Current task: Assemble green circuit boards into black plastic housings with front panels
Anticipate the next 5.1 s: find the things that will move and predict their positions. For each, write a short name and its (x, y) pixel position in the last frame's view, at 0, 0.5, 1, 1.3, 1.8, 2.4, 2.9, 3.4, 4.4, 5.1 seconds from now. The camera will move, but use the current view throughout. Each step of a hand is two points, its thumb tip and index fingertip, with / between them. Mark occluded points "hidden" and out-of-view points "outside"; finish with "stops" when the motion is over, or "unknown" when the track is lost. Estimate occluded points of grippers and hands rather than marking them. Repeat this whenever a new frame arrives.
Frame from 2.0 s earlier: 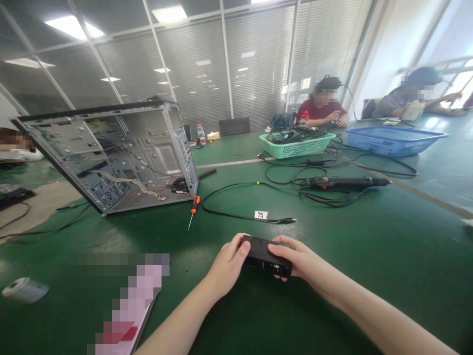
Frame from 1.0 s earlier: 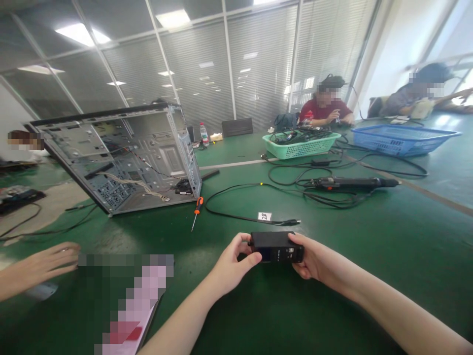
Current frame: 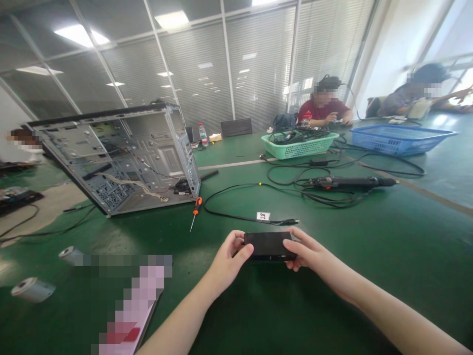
black plastic housing with front panel: (269, 246) (268, 247) (270, 246) (268, 253) (280, 244) (270, 254) (268, 256) (269, 259) (254, 260) (271, 258)
left hand: (255, 245)/(250, 241) (249, 260)/(257, 244) (255, 257)/(255, 234) (251, 244)/(252, 237) (246, 238)/(255, 240) (264, 272)/(258, 247) (264, 274)/(258, 246) (268, 278)/(260, 254) stops
right hand: (281, 242)/(281, 240) (292, 258)/(279, 239) (287, 255)/(279, 233) (278, 253)/(276, 243) (289, 233)/(287, 243) (290, 267)/(279, 244) (291, 252)/(291, 255) (290, 246)/(283, 246) (259, 254)/(253, 246) unknown

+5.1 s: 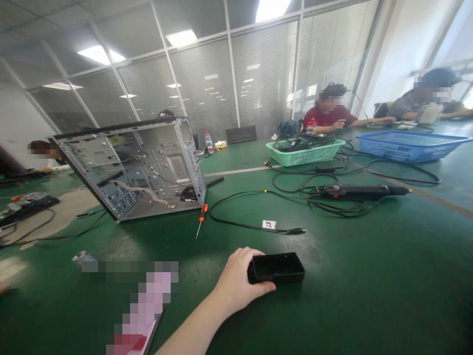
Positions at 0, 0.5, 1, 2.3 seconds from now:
left hand: (273, 289)/(266, 261) (272, 287)/(264, 260) (270, 274)/(262, 255) (259, 250)/(260, 274)

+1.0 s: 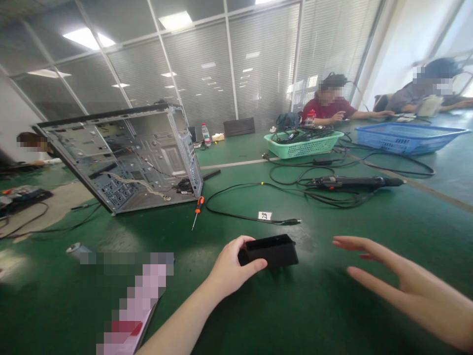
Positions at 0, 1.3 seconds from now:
left hand: (264, 263)/(257, 246) (253, 240)/(254, 263)
right hand: (351, 267)/(341, 243) (296, 240)/(293, 259)

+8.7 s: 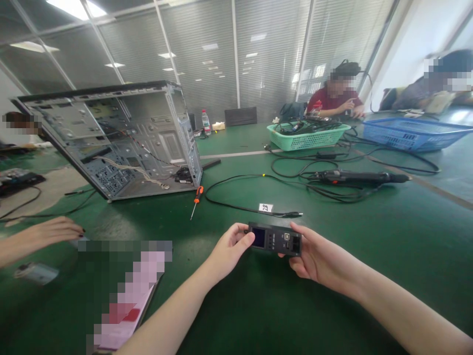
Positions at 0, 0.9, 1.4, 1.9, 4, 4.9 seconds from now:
black plastic housing with front panel: (274, 239) (269, 236) (269, 234) (275, 244) (342, 258) (256, 250)
green circuit board: hidden (267, 235) (268, 243) hidden (341, 251) (264, 239)
left hand: (258, 233)/(253, 233) (254, 247)/(253, 223) (246, 248)/(259, 236) (252, 235)/(252, 233) (261, 252)/(258, 229) (265, 260)/(260, 238)
right hand: (287, 226)/(281, 240) (287, 248)/(281, 218) (288, 247)/(280, 233) (280, 233)/(283, 242) (340, 268)/(333, 243) (256, 244)/(253, 235)

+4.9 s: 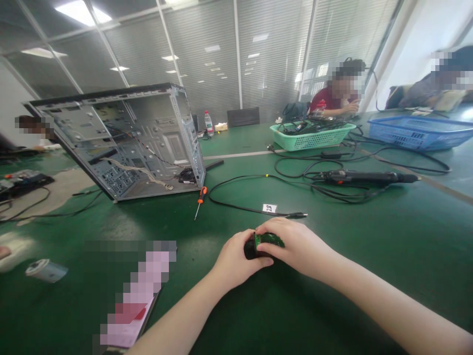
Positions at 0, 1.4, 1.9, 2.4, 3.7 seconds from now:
black plastic housing with front panel: (260, 250) (276, 247) (276, 248) (275, 246) (279, 240)
left hand: (270, 261)/(265, 238) (271, 264)/(265, 239) (270, 265)/(263, 238) (270, 262)/(261, 240) (248, 225)/(259, 227)

